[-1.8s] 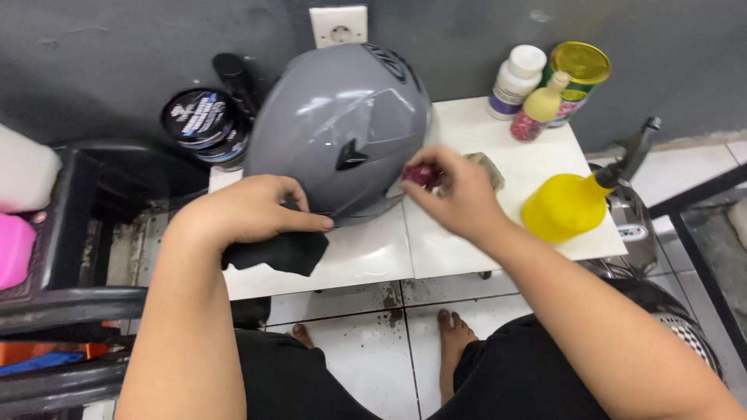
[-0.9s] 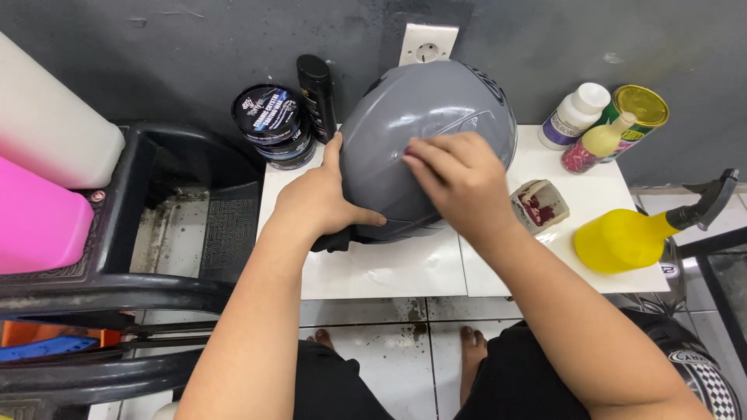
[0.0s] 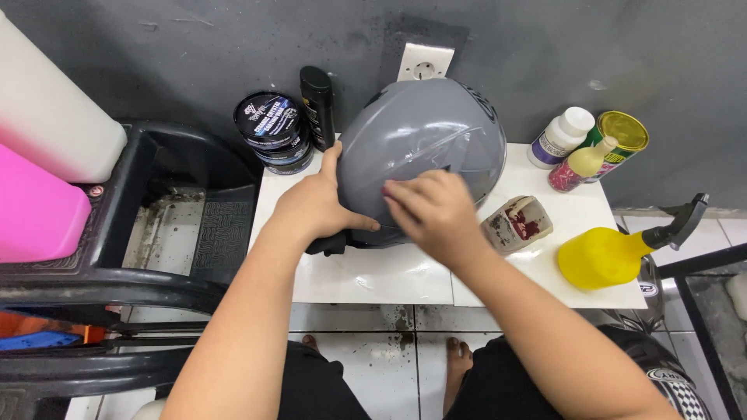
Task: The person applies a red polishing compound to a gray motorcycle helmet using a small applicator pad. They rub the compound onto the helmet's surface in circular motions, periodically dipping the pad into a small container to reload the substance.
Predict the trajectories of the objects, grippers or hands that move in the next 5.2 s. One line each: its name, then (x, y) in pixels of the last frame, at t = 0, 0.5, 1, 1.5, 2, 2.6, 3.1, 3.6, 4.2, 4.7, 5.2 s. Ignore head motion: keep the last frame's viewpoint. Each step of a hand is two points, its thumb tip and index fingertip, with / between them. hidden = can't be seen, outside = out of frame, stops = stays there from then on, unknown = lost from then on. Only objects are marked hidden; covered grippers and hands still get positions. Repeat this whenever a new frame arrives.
red applicator pad: (389, 190) (398, 164) (397, 185) (367, 202) (374, 179) (359, 198) (419, 153) (413, 160) (392, 148) (421, 139) (398, 159)
black cloth: (328, 245) (330, 244) (332, 252) (331, 250) (329, 251) (328, 250) (329, 249) (318, 226) stops
left hand: (381, 235)/(337, 150) (385, 233)/(339, 149) (385, 227)/(337, 154) (373, 238)/(340, 157) (373, 241)/(341, 159) (365, 235)/(337, 159) (372, 235)/(339, 157) (356, 192)/(342, 161) (353, 169)/(336, 193) (357, 169)/(334, 196) (360, 169)/(337, 197)
right hand: (389, 197)/(382, 188) (396, 169)/(393, 162) (395, 194)/(395, 189) (367, 203)/(364, 199) (370, 175)/(371, 170) (361, 205)/(358, 200) (416, 150)/(418, 145) (416, 170)/(410, 162) (394, 151)/(392, 141) (418, 142)/(419, 135) (390, 157)/(394, 154)

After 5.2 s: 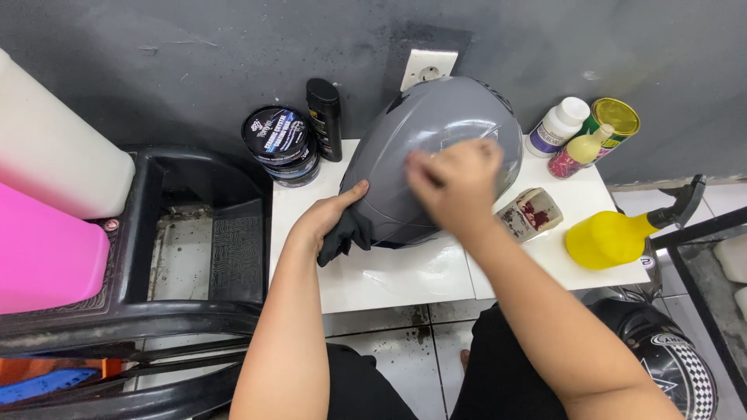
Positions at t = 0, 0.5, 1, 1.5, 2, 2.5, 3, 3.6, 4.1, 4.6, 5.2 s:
red applicator pad: (418, 166) (394, 192) (445, 140) (445, 139) (410, 189) (442, 159) (438, 158) (431, 151) (401, 176) (476, 115) (460, 142)
right hand: (409, 164)/(414, 161) (396, 198)/(396, 196) (437, 136)/(441, 142) (439, 140)/(441, 138) (408, 192)/(412, 189) (440, 158)/(441, 162) (436, 160)/(437, 160) (429, 154)/(432, 153) (395, 186)/(400, 184) (475, 115)/(477, 112) (459, 142)/(459, 140)

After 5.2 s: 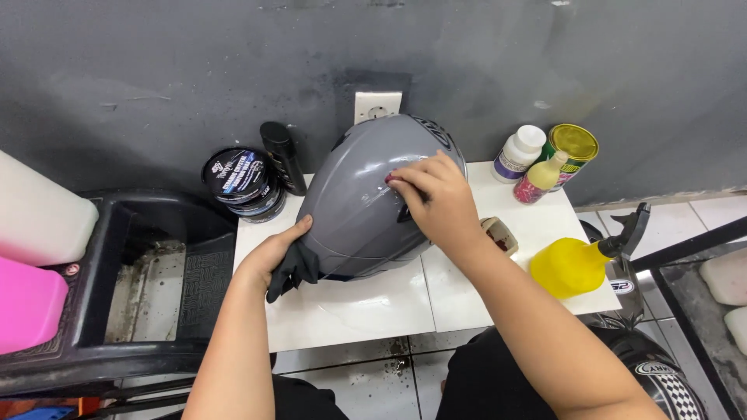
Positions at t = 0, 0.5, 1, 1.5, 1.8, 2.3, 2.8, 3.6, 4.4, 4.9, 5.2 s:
red applicator pad: (391, 180) (396, 160) (401, 152) (357, 188) (403, 135) (413, 159) (424, 163) (447, 167) (477, 173) (506, 213) (500, 231)
black cloth: (294, 267) (290, 268) (293, 267) (290, 267) (292, 267) (290, 267) (288, 264) (279, 267) (279, 268) (337, 346) (430, 318)
left hand: (319, 220)/(314, 240) (314, 221)/(313, 242) (320, 217)/(317, 239) (319, 215)/(318, 237) (319, 217)/(316, 239) (316, 215)/(316, 236) (308, 213)/(312, 236) (293, 212)/(298, 234) (298, 220)/(296, 250) (385, 344)/(342, 334) (474, 302)/(429, 252)
right hand: (391, 179)/(390, 178) (396, 160)/(396, 158) (400, 155)/(403, 153) (355, 192)/(356, 189) (405, 133)/(406, 131) (414, 159)/(416, 157) (427, 162)/(428, 158) (447, 169)/(450, 165) (477, 173)/(473, 163) (493, 232)/(501, 200) (488, 239)/(491, 222)

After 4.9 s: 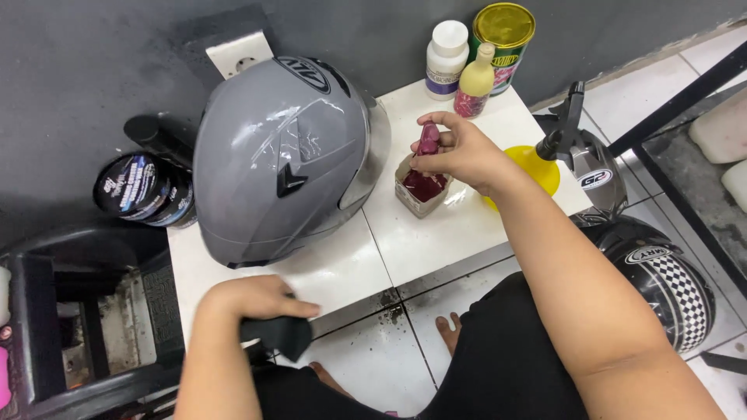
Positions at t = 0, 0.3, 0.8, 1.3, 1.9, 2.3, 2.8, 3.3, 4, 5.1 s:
red applicator pad: (428, 140) (425, 163) (420, 186) (419, 191) hidden hidden hidden (422, 177) (426, 163) (417, 174)
black cloth: (280, 334) (371, 279) (423, 236) stops
left hand: (325, 320)/(292, 317) (408, 251)/(362, 207) (447, 202)/(396, 169) (433, 217)/(404, 176) (430, 216)/(404, 179) (431, 215)/(404, 177) (429, 214)/(396, 177) (431, 210)/(390, 175) stops
right hand: (416, 167)/(421, 125) (411, 177)/(416, 155) (410, 178)/(408, 174) (434, 201)/(419, 194) (426, 202)/(424, 201) (425, 206)/(408, 196) (418, 196)/(415, 193) (414, 183)/(409, 172) (416, 166)/(414, 149) (408, 180)/(400, 154)

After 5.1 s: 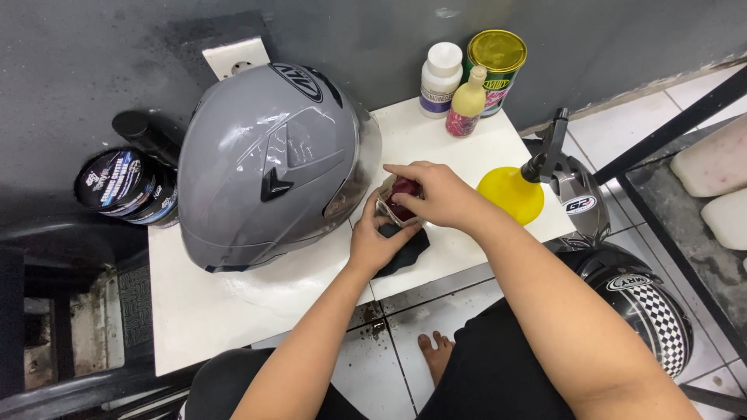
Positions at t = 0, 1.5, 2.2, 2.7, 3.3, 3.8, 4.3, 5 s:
red applicator pad: (404, 189) (387, 178) (291, 206) (287, 212) (285, 218) (239, 229) (232, 210) (214, 183)
black cloth: (404, 250) (336, 274) (303, 276) (316, 277) (190, 309) (179, 293) (194, 290) (198, 291)
gray motorcycle helmet: (274, 166) (274, 166) (272, 161) (268, 164) (244, 171) (229, 175) (237, 169) (234, 171)
left hand: (416, 228)/(378, 191) (325, 237)/(323, 247) (268, 238)/(277, 243) (254, 241)/(305, 236) (216, 252)/(191, 229) (214, 249)/(167, 191) (221, 257)/(171, 200) (219, 262)/(168, 202)
right hand: (395, 195)/(389, 168) (375, 186)/(368, 165) (290, 214)/(277, 206) (285, 217)/(276, 211) (288, 225)/(272, 223) (245, 234)/(230, 235) (235, 210)/(220, 204) (213, 181)/(199, 174)

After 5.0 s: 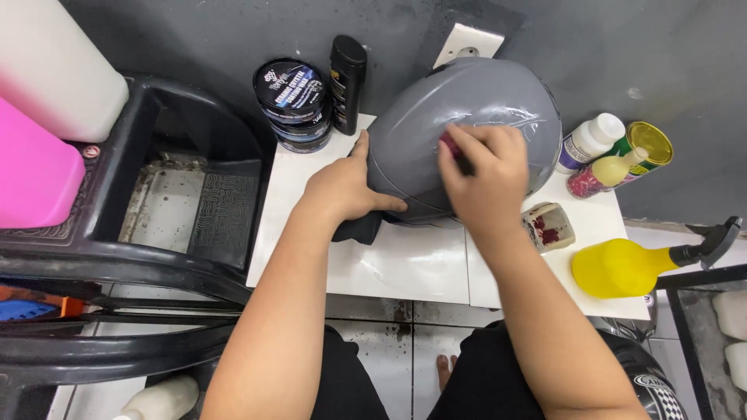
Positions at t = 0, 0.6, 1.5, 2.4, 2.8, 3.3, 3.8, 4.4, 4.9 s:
red applicator pad: (451, 142) (409, 166) (504, 108) (523, 124) (521, 110) (521, 110) (533, 112) (529, 129) (565, 137)
black cloth: (360, 229) (359, 229) (360, 227) (361, 188) (354, 187) (371, 197) (393, 199) (384, 200) (375, 196)
left hand: (409, 212)/(361, 136) (409, 209)/(363, 136) (415, 211)/(365, 136) (380, 190)/(361, 164) (376, 186)/(353, 166) (397, 218)/(371, 125) (417, 221)/(388, 124) (409, 206)/(380, 124) (394, 195)/(372, 126)
right hand: (445, 140)/(448, 129) (403, 167)/(400, 159) (501, 107)/(506, 98) (517, 120)/(526, 107) (514, 109)/(521, 97) (516, 109)/(521, 100) (528, 110)/(530, 103) (521, 127)/(528, 118) (561, 132)/(571, 120)

